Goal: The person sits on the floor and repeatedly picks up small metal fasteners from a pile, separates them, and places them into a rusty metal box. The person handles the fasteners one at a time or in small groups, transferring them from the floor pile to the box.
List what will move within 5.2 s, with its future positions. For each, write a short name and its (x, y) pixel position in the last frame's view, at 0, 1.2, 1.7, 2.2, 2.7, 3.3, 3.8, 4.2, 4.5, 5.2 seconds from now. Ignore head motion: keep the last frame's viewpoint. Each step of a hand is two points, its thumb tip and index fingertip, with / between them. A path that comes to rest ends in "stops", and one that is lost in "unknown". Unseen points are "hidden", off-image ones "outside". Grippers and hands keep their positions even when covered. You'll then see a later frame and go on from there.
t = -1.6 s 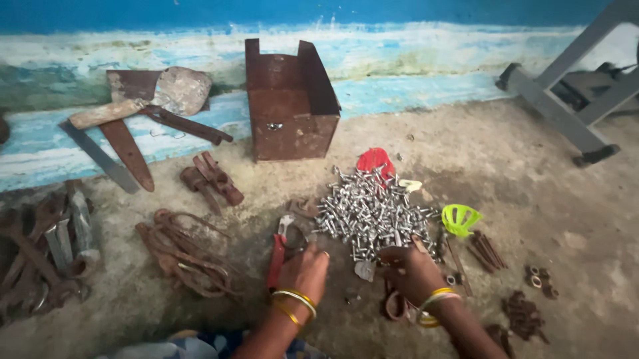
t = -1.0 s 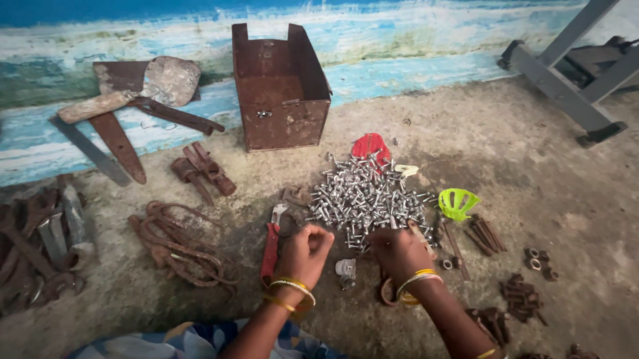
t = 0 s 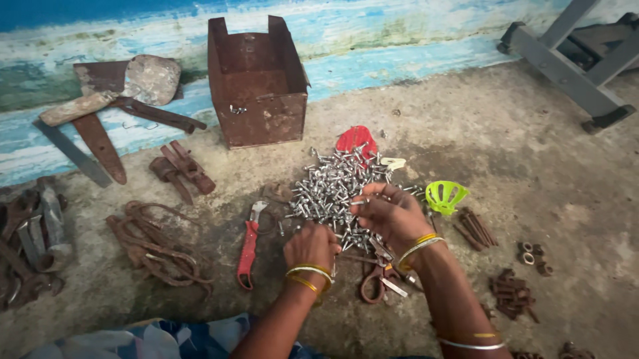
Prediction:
handful of silver screws: (359, 202) (366, 218) (354, 236) (372, 223) (380, 220) (393, 215) (252, 106) (229, 108) (224, 100) hidden
left hand: (339, 247)/(336, 241) (321, 236)/(324, 234) (325, 215)/(328, 219) (345, 232)/(340, 229) (390, 200)/(389, 195) (345, 149)/(344, 145) (244, 126)/(252, 118) (183, 96)/(211, 103) (183, 91)/(213, 102) (350, 219)/(350, 215)
right hand: (367, 203)/(368, 192) (375, 220)/(372, 206) (351, 239)/(353, 235) (378, 211)/(377, 210) (382, 193)/(357, 194) (385, 185)/(374, 179) (283, 118)/(276, 118) (257, 110)/(261, 109) (261, 100)/(261, 98) (383, 232)/(378, 222)

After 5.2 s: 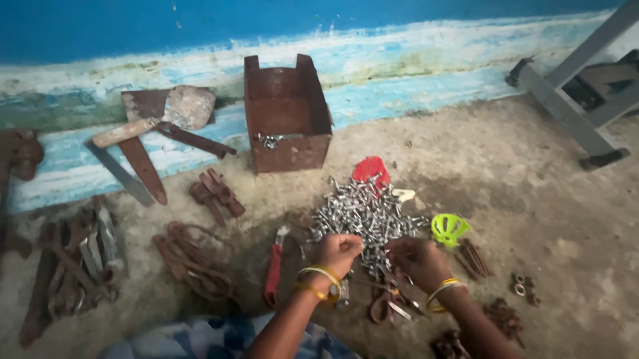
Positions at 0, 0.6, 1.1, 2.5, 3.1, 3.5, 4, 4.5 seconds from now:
handful of silver screws: hidden hidden hidden (408, 254) hidden hidden hidden (370, 261)
left hand: (363, 244)/(362, 239) (368, 275)/(368, 269) (365, 272)/(368, 262) (375, 249)/(371, 244) (375, 240)/(372, 241) (358, 234)/(359, 238) (375, 256)/(361, 250) (350, 241)/(352, 247)
right hand: (392, 258)/(388, 248) (401, 273)/(400, 274) (383, 264)/(382, 258) (404, 233)/(401, 236) (389, 249)/(388, 248) (382, 258)/(384, 256) (386, 254)/(386, 250) (373, 264)/(372, 255)

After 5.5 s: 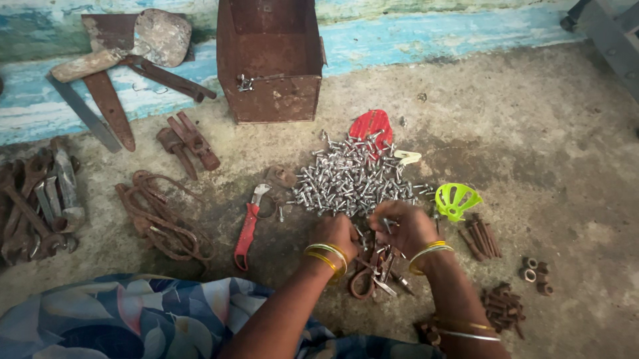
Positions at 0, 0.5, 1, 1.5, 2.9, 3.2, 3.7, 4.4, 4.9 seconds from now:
handful of silver screws: (386, 224) (370, 236) hidden hidden (219, 71) (219, 71) hidden hidden hidden
left hand: (355, 245)/(355, 240) (333, 202)/(343, 214) (348, 224)/(348, 220) (374, 201)/(374, 200) (177, 87)/(221, 91) (241, 104)/(265, 107) (339, 205)/(336, 194) (336, 213)/(339, 210) (326, 169)/(331, 172)
right hand: (388, 208)/(379, 208) (368, 242)/(376, 235) (385, 209)/(386, 220) (394, 200)/(381, 197) (247, 41)/(252, 55) (295, 67)/(294, 69) (348, 220)/(355, 209) (379, 199)/(373, 191) (350, 215)/(355, 207)

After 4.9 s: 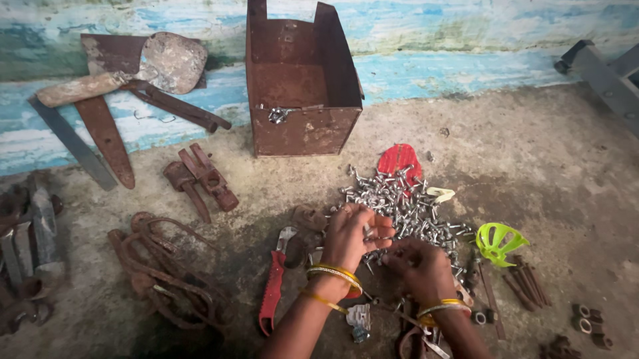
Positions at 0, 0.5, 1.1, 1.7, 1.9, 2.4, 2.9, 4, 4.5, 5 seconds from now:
handful of silver screws: (368, 232) (371, 236) (373, 241) (369, 242) (367, 242) (364, 242) hidden (372, 255) (365, 240) hidden
left hand: (368, 209)/(372, 212) (367, 253)/(366, 255) (380, 222)/(381, 230) (406, 303)/(396, 297) (397, 260)/(389, 264) (380, 244)/(376, 244) (379, 270)/(374, 266) (358, 219)/(377, 233) (355, 221)/(368, 221) (362, 155)/(390, 161)
right hand: (389, 260)/(392, 250) (402, 263)/(405, 257) (392, 266)/(397, 263) (445, 253)/(439, 237) (422, 257)/(417, 245) (383, 269)/(384, 250) (410, 246)/(403, 244) (395, 236)/(386, 232) (416, 231)/(395, 221) (380, 214)/(359, 211)

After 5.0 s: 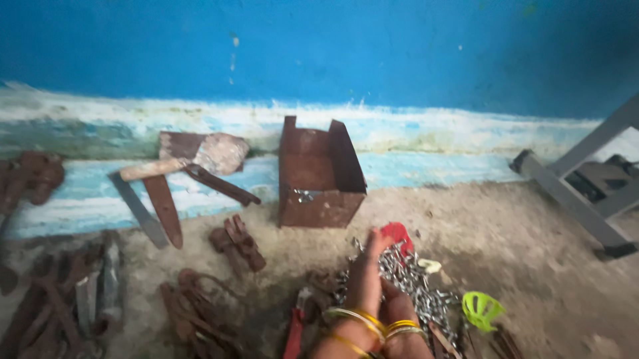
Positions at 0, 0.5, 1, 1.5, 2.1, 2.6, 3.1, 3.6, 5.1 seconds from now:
handful of silver screws: hidden hidden hidden hidden hidden (397, 311) (369, 319) (381, 314) (386, 317)
left hand: (371, 231)/(389, 235) (269, 208)/(299, 204) (267, 203)/(297, 202) (361, 259)/(361, 264) (341, 326)/(339, 321) (359, 315)/(353, 309) (345, 280)/(344, 280) (352, 310)/(349, 303) (369, 311)/(370, 307)
right hand: (382, 279)/(365, 276) (332, 170)/(325, 166) (316, 174)/(312, 171) (376, 278)/(369, 269) (389, 334)/(376, 323) (404, 312)/(402, 303) (368, 325)/(373, 314) (394, 304)/(387, 305) (399, 317)/(388, 317)

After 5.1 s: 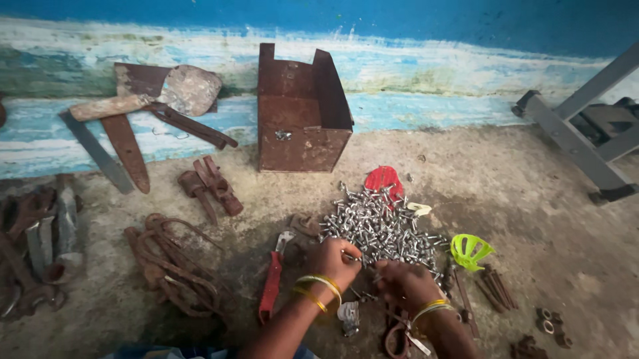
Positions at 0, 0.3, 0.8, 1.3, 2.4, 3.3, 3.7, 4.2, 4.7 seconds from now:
handful of silver screws: (375, 267) (391, 275) (391, 275) (392, 275) hidden hidden hidden hidden hidden
left hand: (357, 261)/(358, 257) (344, 271)/(350, 263) (365, 260)/(357, 259) (352, 239)/(355, 242) (364, 206)/(379, 219) (285, 174)/(297, 174) (322, 206)/(319, 203) (335, 269)/(338, 269) (329, 271)/(333, 270)
right hand: (389, 268)/(378, 267) (397, 258)/(389, 261) (382, 302)/(377, 294) (401, 263)/(390, 267) (377, 249)/(358, 249) (296, 106)/(299, 109) (337, 167)/(333, 166) (358, 302)/(355, 294) (344, 304)/(344, 293)

